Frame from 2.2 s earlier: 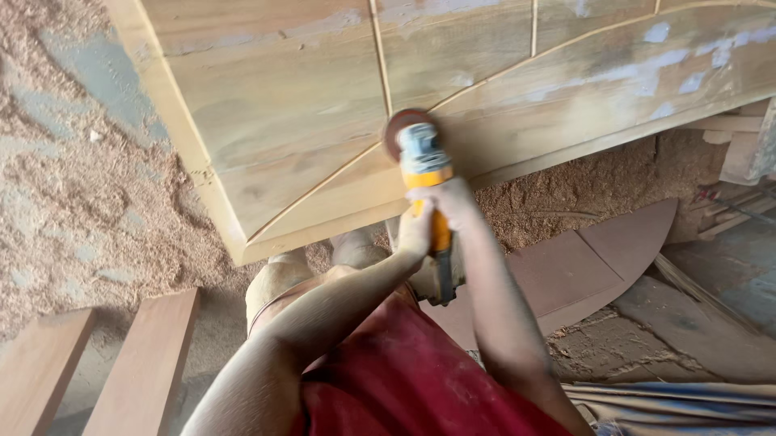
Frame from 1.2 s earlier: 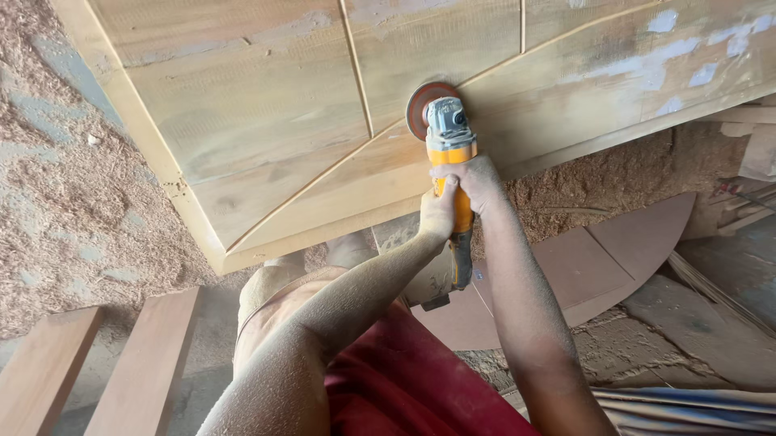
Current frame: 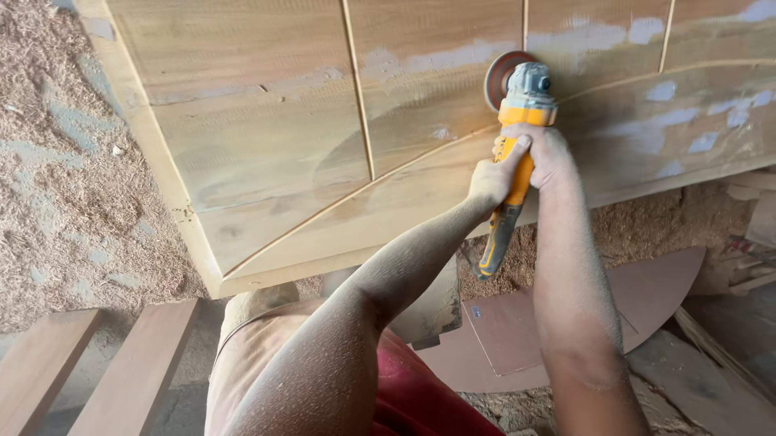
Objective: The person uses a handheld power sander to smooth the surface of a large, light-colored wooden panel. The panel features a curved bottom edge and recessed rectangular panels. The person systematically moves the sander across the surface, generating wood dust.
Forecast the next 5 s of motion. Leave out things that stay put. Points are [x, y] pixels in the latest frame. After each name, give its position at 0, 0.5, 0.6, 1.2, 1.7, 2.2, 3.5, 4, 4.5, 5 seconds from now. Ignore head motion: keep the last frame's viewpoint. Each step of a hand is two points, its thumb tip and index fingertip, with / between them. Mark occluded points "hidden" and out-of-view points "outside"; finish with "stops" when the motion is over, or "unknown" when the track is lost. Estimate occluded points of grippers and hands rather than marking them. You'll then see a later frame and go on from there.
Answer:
yellow and silver corded disc sander: [525, 119] [442, 146] [428, 148] [324, 155] [376, 170] [311, 202] [336, 160] [283, 202] [424, 131] [519, 106]
left hand: [526, 141]/[516, 176] [443, 170]/[451, 191] [428, 171]/[440, 190] [329, 179]/[357, 190] [380, 195]/[396, 210] [317, 229]/[337, 218] [337, 184]/[362, 194] [295, 227]/[319, 215] [423, 159]/[442, 176] [523, 127]/[525, 156]
right hand: [511, 131]/[508, 127] [423, 163]/[427, 155] [409, 164]/[414, 155] [298, 178]/[305, 161] [353, 190]/[359, 178] [293, 226]/[304, 207] [310, 180]/[318, 162] [252, 227]/[266, 205] [405, 149]/[409, 136] [503, 122]/[503, 109]

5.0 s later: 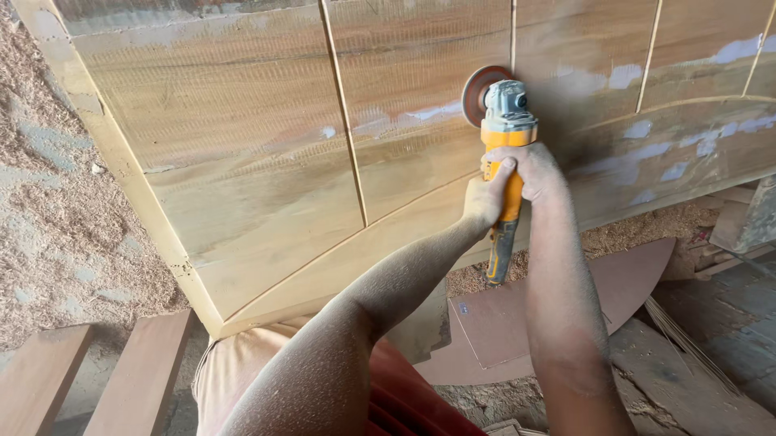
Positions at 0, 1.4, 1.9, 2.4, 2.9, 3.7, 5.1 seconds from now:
yellow and silver corded disc sander: [508, 139] [333, 173] [296, 182] [268, 192] [289, 183] [404, 161] [300, 160]
left hand: [512, 161]/[513, 184] [339, 193]/[366, 198] [304, 202]/[339, 206] [278, 217]/[310, 208] [290, 207]/[320, 207] [403, 183]/[412, 205] [309, 187]/[336, 202]
right hand: [494, 156]/[492, 141] [308, 201]/[313, 183] [272, 214]/[279, 192] [248, 225]/[260, 207] [258, 210]/[270, 195] [385, 176]/[390, 162] [268, 186]/[275, 171]

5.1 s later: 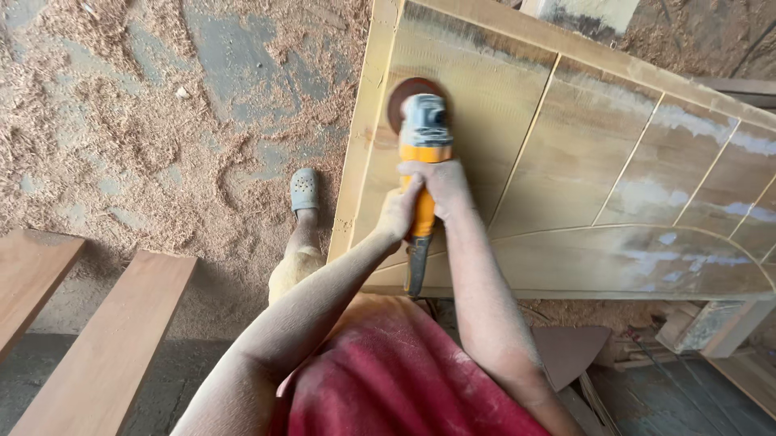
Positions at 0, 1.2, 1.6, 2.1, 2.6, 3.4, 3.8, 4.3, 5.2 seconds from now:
yellow and silver corded disc sander: [424, 154] [473, 112] [392, 95] [485, 126] [581, 142] [570, 116] [529, 97] [442, 67] [505, 129]
left hand: [416, 180]/[426, 201] [465, 135]/[470, 166] [387, 124]/[413, 132] [476, 151]/[487, 172] [582, 161]/[551, 191] [572, 139]/[548, 170] [530, 120]/[517, 151] [440, 97]/[456, 129] [501, 149]/[494, 179]
right hand: [401, 167]/[406, 156] [454, 126]/[459, 118] [378, 121]/[387, 112] [470, 145]/[472, 136] [565, 150]/[559, 147] [553, 128]/[548, 123] [511, 113]/[509, 107] [426, 93]/[429, 87] [488, 139]/[490, 134]

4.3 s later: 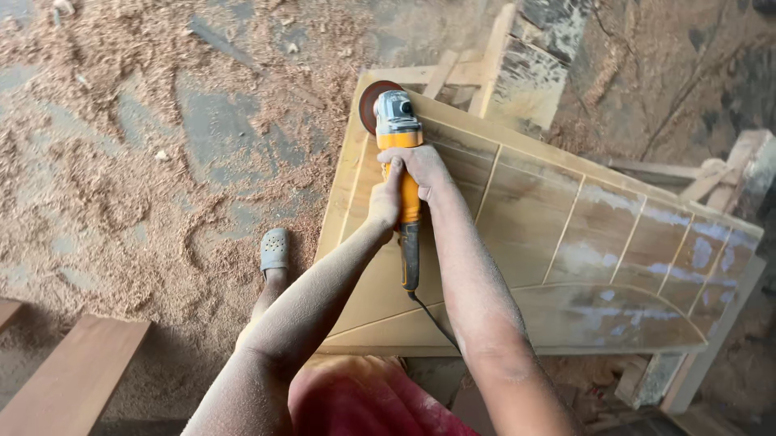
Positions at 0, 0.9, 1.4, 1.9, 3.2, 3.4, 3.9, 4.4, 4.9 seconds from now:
yellow and silver corded disc sander: [399, 140] [457, 196] [379, 157] [391, 163] [390, 153] [331, 135] [426, 164] [339, 135] [430, 163]
left hand: [397, 164]/[414, 193] [454, 213]/[451, 241] [372, 178]/[388, 203] [383, 181]/[398, 210] [381, 169]/[394, 201] [322, 159]/[348, 170] [418, 179]/[427, 209] [328, 160]/[349, 169] [422, 181]/[432, 209]
right hand: [384, 159]/[387, 155] [441, 203]/[444, 199] [361, 170]/[367, 166] [372, 175]/[378, 172] [373, 161]/[378, 161] [319, 151]/[328, 147] [408, 172]/[413, 172] [331, 153]/[340, 151] [415, 173]/[419, 171]

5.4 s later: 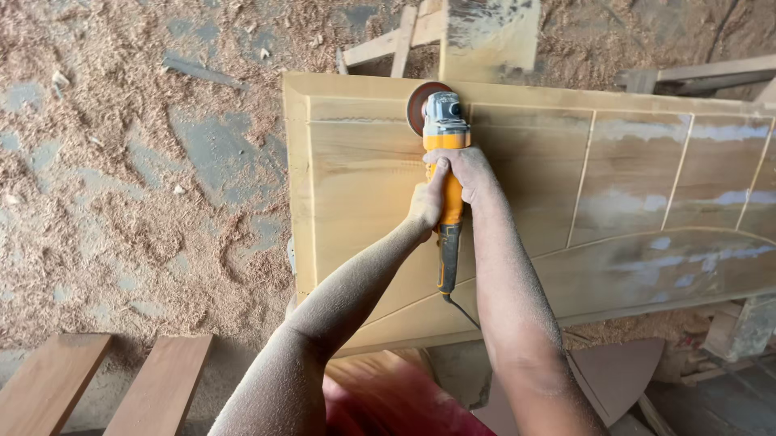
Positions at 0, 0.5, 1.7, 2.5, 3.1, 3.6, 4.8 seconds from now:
yellow and silver corded disc sander: [445, 143] [397, 142] [469, 152] [393, 148] [477, 184] [450, 180] [411, 189]
left hand: [443, 161]/[454, 192] [393, 163]/[412, 192] [468, 172]/[471, 205] [390, 169]/[414, 192] [476, 204]/[477, 226] [448, 200]/[454, 227] [408, 208]/[427, 223]
right hand: [431, 160]/[435, 154] [379, 160]/[384, 155] [453, 167]/[455, 161] [375, 167]/[381, 161] [460, 198]/[461, 191] [435, 193]/[436, 189] [393, 206]/[399, 197]

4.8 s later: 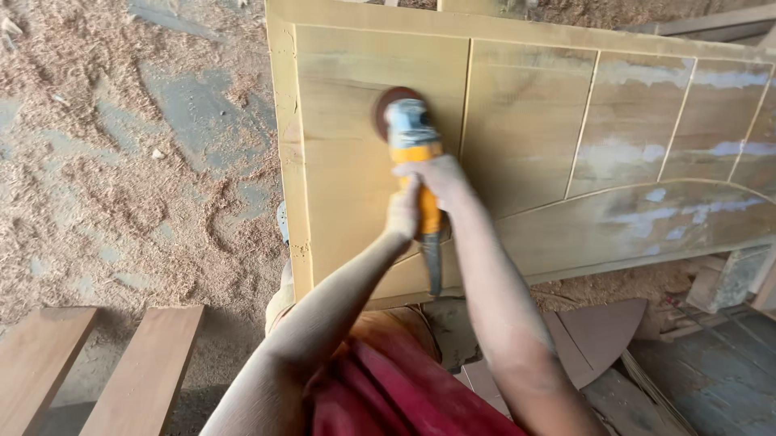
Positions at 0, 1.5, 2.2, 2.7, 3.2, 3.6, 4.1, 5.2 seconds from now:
yellow and silver corded disc sander: [416, 154] [461, 170] [417, 125] [357, 128] [347, 143] [342, 174] [470, 192] [376, 171]
left hand: [412, 174]/[431, 191] [458, 191]/[459, 211] [417, 145]/[425, 179] [353, 152]/[382, 181] [344, 171]/[376, 181] [343, 198]/[370, 197] [465, 212]/[463, 233] [370, 193]/[390, 208]
right hand: [399, 171]/[404, 162] [445, 183]/[446, 177] [400, 141]/[402, 136] [341, 150]/[347, 143] [340, 164]/[347, 160] [329, 194]/[339, 181] [455, 204]/[455, 197] [357, 188]/[364, 177]

